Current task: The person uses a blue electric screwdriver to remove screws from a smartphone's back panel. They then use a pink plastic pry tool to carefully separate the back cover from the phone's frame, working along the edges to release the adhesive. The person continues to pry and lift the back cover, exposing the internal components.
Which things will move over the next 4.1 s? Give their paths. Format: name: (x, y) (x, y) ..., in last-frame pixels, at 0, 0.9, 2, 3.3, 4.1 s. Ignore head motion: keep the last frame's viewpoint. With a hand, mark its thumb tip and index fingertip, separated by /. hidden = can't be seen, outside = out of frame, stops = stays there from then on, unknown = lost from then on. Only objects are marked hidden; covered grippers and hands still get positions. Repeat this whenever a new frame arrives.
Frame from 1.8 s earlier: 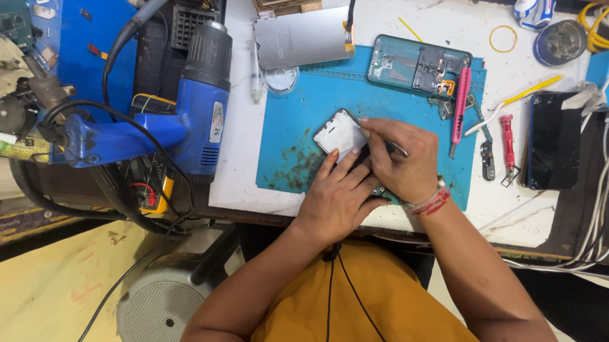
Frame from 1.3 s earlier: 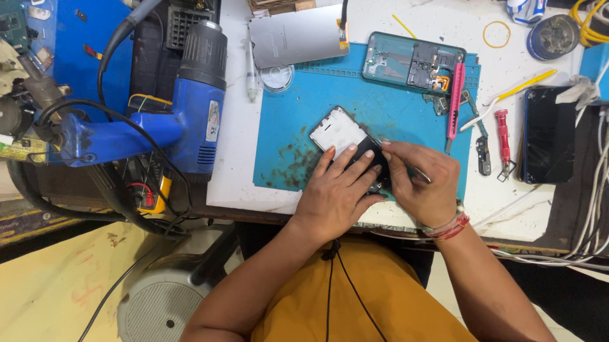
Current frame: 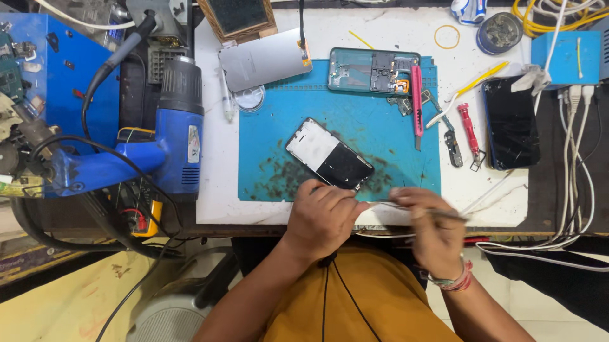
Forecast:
black and white phone frame: (329, 156) (328, 155) (313, 143) (326, 152) (310, 147)
metal tweezers: (433, 212) (430, 159) stops
crumpled white cloth: (531, 79) (530, 68) (310, 116) (362, 163) (302, 117)
left hand: (365, 205)/(355, 202) (356, 201)/(343, 175) (357, 194)/(349, 170) stops
right hand: (416, 207)/(403, 204) (537, 83)/(548, 76) (316, 119)/(324, 119) (366, 164)/(375, 163) (306, 119)/(311, 119)

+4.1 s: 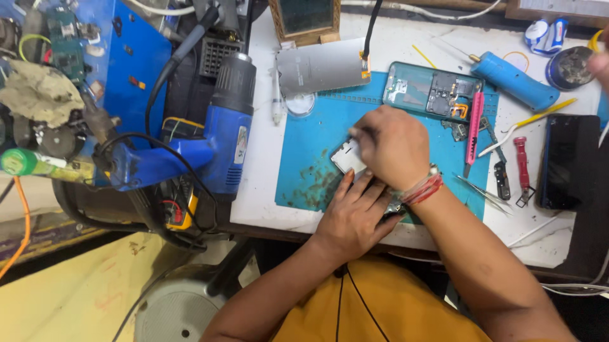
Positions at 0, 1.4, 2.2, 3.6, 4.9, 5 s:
black and white phone frame: (354, 161) (358, 151) (371, 155) (395, 184) (359, 166) (359, 167)
crumpled white cloth: (355, 132) (344, 174) hidden (431, 177) stops
light blue electric screwdriver: (514, 81) (514, 81) (514, 81) (532, 81) (395, 215) (394, 215)
left hand: (398, 219)/(390, 188) (396, 218)/(391, 194) (361, 148)/(365, 142) (393, 200)/(388, 190) (310, 151)/(335, 156) (310, 152)/(335, 156)
right hand: (354, 132)/(360, 133) (348, 180)/(350, 176) (355, 187)/(355, 179) (516, 98)/(543, 73) (379, 221)/(393, 196) (380, 221)/(393, 196)

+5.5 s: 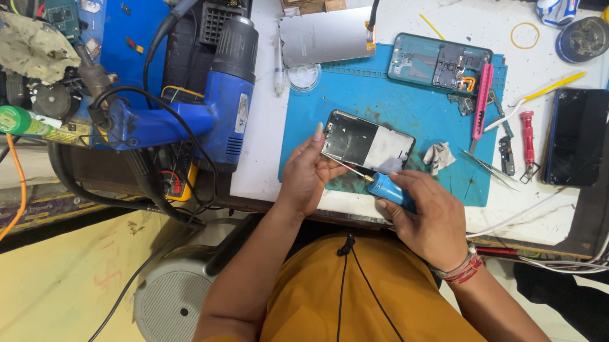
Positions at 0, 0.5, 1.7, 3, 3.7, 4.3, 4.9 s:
black and white phone frame: (368, 144) (369, 143) (366, 135) (386, 137) (390, 128) (383, 124) (381, 125)
light blue electric screwdriver: (398, 195) (395, 205) (391, 222) (435, 231) (420, 237) (408, 236) (408, 236)
left hand: (317, 130)/(343, 135) (316, 135)/(342, 135) (317, 150)/(341, 132) (341, 137)/(366, 122) (337, 142)/(363, 118) (330, 139)/(357, 116) (327, 140)/(356, 117)
right hand: (379, 201)/(394, 178) (379, 210)/(394, 187) (371, 223)/(389, 206) (411, 233)/(435, 214) (395, 241)/(416, 221) (385, 241)/(405, 220) (386, 241)/(407, 220)

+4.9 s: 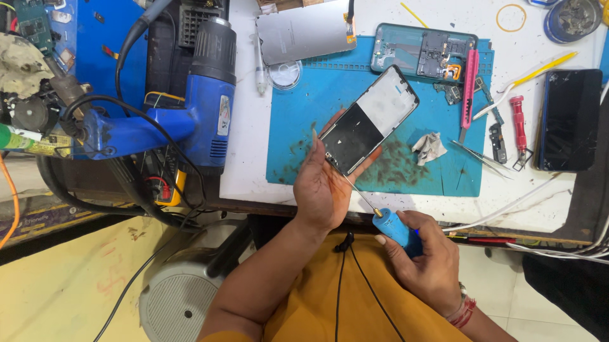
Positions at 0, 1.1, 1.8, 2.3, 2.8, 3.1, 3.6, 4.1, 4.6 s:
black and white phone frame: (369, 120) (371, 122) (374, 125) (375, 129) (374, 128) (375, 128) (378, 132) (383, 134) (389, 142)
light blue electric screwdriver: (398, 233) (396, 231) (394, 229) (390, 221) (388, 222) (387, 221) (389, 218) (402, 208) (426, 188)
left hand: (314, 138)/(344, 113) (309, 139)/(347, 114) (314, 140)/(351, 115) (318, 143)/(355, 115) (322, 144)/(352, 113) (323, 145)/(353, 113) (323, 147)/(355, 116) (328, 150)/(360, 121) (334, 154)/(368, 128)
right hand: (383, 238)/(402, 216) (380, 237)/(402, 214) (380, 234)/(398, 213) (375, 228)/(393, 207) (372, 229)/(391, 208) (373, 229)/(391, 207) (375, 226)/(395, 203) (385, 212)/(407, 192) (408, 191)/(433, 174)

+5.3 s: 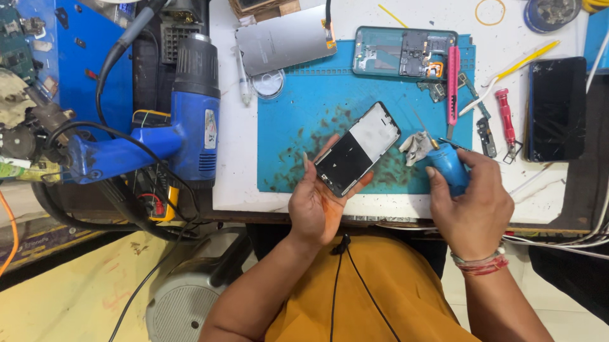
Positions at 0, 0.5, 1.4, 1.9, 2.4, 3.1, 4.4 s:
black and white phone frame: (357, 148) (353, 150) (365, 165) stops
light blue electric screwdriver: (450, 169) (530, 140) (522, 138) stops
left hand: (305, 159)/(338, 137) (321, 162)/(337, 140) (355, 172)/(356, 154) (351, 173)/(357, 163) stops
right hand: (429, 169)/(458, 155) (513, 153)/(546, 138) (376, 167)/(381, 153) (379, 164)/(382, 157) stops

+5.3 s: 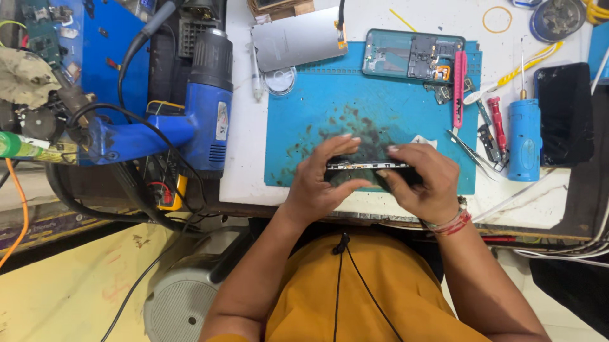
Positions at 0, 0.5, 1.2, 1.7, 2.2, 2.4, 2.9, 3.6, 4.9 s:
black and white phone frame: (369, 166) (373, 165) (372, 143) (359, 135) (372, 135) (399, 148) (371, 159) stops
left hand: (364, 179)/(348, 140) (357, 171)/(337, 131) (330, 130)/(330, 113) (340, 137)/(343, 112) (355, 148)/(364, 125) (382, 155)/(385, 144) (339, 171)/(345, 153) (350, 162)/(355, 140) (350, 162)/(356, 144)
right hand: (382, 168)/(393, 150) (382, 167)/(409, 136) (399, 165)/(407, 127) (366, 178)/(372, 157) (419, 149)/(427, 130) (403, 164)/(406, 136) (384, 173)/(395, 146) (373, 163)/(383, 145) (373, 163)/(384, 144)

